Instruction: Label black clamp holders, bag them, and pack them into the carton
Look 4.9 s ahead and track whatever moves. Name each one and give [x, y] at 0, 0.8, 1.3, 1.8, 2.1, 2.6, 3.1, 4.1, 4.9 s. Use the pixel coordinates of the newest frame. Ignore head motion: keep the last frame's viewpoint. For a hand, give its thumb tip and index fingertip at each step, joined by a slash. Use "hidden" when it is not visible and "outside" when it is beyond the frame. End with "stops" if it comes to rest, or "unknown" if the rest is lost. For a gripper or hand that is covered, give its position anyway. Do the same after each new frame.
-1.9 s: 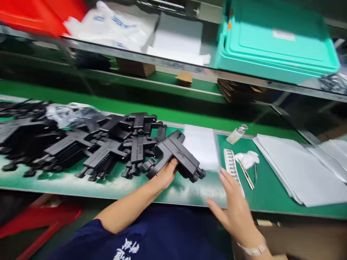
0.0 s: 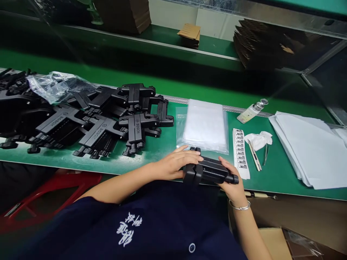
black clamp holder: [206, 172] [195, 165] [195, 165] [195, 165] [198, 159] [201, 154] [200, 154] [195, 139] [211, 173]
left hand: [190, 172]/[200, 165] [184, 151]/[188, 147] [187, 168]/[186, 149] [187, 177]/[189, 156] [192, 149]/[190, 141] [191, 148]/[192, 140] [188, 143]/[191, 139] [179, 125]/[186, 132] [215, 150]/[214, 149]
right hand: [214, 178]/[220, 164] [222, 184]/[224, 165] [221, 181]/[216, 176] [224, 171]/[217, 181] [217, 165]/[213, 162] [222, 159]/[218, 162] [221, 156]/[218, 157] [202, 177]/[204, 162] [221, 166]/[209, 164]

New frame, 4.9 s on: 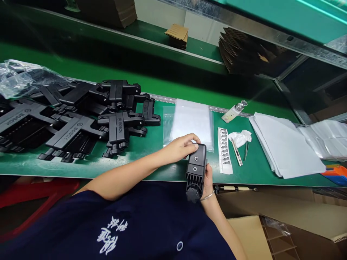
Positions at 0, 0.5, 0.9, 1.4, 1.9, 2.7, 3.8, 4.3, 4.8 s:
black clamp holder: [196, 169] [202, 165] [194, 161] [193, 162] [184, 159] [180, 147] [179, 146] [184, 161] [182, 160]
left hand: [199, 146]/[199, 146] [183, 170]/[189, 139] [181, 148]/[187, 151] [181, 147]/[185, 157] [183, 145]/[184, 151] [218, 166]/[219, 156] [179, 137]/[184, 133] [179, 156]/[184, 147] [178, 156]/[184, 147]
right hand: [206, 162]/[195, 161] [212, 181]/[219, 160] [212, 171]/[212, 163] [210, 166]/[210, 164] [193, 173]/[200, 161] [232, 166]/[229, 170] [217, 171]/[218, 162] [192, 158]/[192, 163] [191, 159]/[191, 164]

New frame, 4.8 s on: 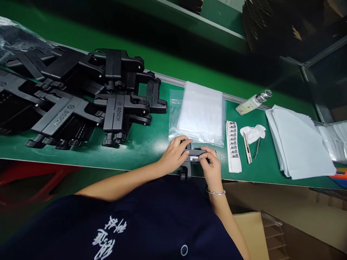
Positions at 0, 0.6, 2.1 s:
left hand: [186, 151]/[193, 141] [186, 151]/[193, 142] [183, 167]/[188, 159]
right hand: [201, 156]/[200, 161] [201, 156]/[200, 161] [202, 163]/[201, 150]

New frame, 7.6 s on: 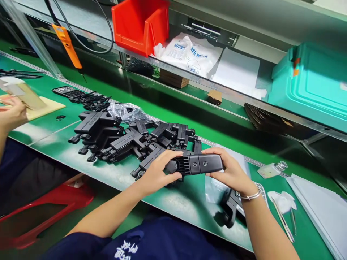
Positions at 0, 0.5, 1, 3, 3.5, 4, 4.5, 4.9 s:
black clamp holder: [235, 204] [235, 204] hidden [236, 207] [283, 252] [278, 246] [248, 247] [249, 227]
black clamp holder: [195, 165] [184, 156] [134, 132] hidden hidden hidden hidden hidden
small barcode sticker: hidden hidden hidden hidden outside [286, 259] [256, 253] [251, 230]
clear plastic bag: hidden hidden hidden [220, 188] [227, 205] [228, 191] [231, 200] [227, 198]
left hand: [179, 172]/[182, 155] [177, 165]/[177, 148] [132, 145]/[127, 131] unknown
right hand: [205, 172]/[204, 153] [191, 153]/[186, 137] [134, 129]/[130, 119] [249, 224]/[249, 208] outside outside outside/[266, 253] [258, 245]/[263, 236]

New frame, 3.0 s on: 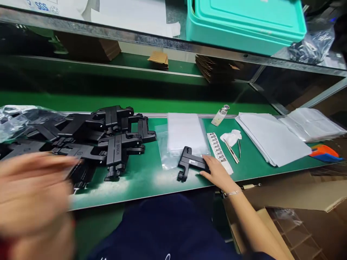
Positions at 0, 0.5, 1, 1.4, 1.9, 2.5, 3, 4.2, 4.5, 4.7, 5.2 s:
black clamp holder: [191, 162] [229, 175] [224, 173] [203, 186] [201, 172] [201, 172] [202, 171] hidden hidden [206, 173] [182, 153]
small barcode sticker: hidden [234, 178] [230, 179] [208, 187] [201, 174] hidden hidden hidden hidden [210, 171] hidden
clear plastic bag: [175, 153] [188, 163] [188, 151] [189, 158] [174, 159] [174, 159] [172, 161] [179, 169] [177, 170] [170, 167] [176, 156]
right hand: [202, 170]/[202, 157] [234, 182]/[238, 177] [230, 187]/[236, 179] [214, 193]/[216, 183] [205, 182]/[211, 173] [211, 174]/[206, 167] [210, 171]/[205, 164] unknown

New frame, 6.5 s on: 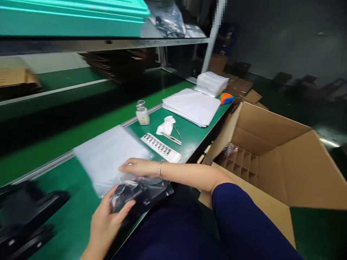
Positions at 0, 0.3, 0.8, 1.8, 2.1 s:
black clamp holder: [138, 196] [131, 196] [251, 155] hidden hidden
clear plastic bag: [138, 194] [130, 189] [252, 155] hidden hidden
right hand: [120, 174]/[124, 177] [133, 206]/[130, 196] [271, 144]/[268, 145] unknown

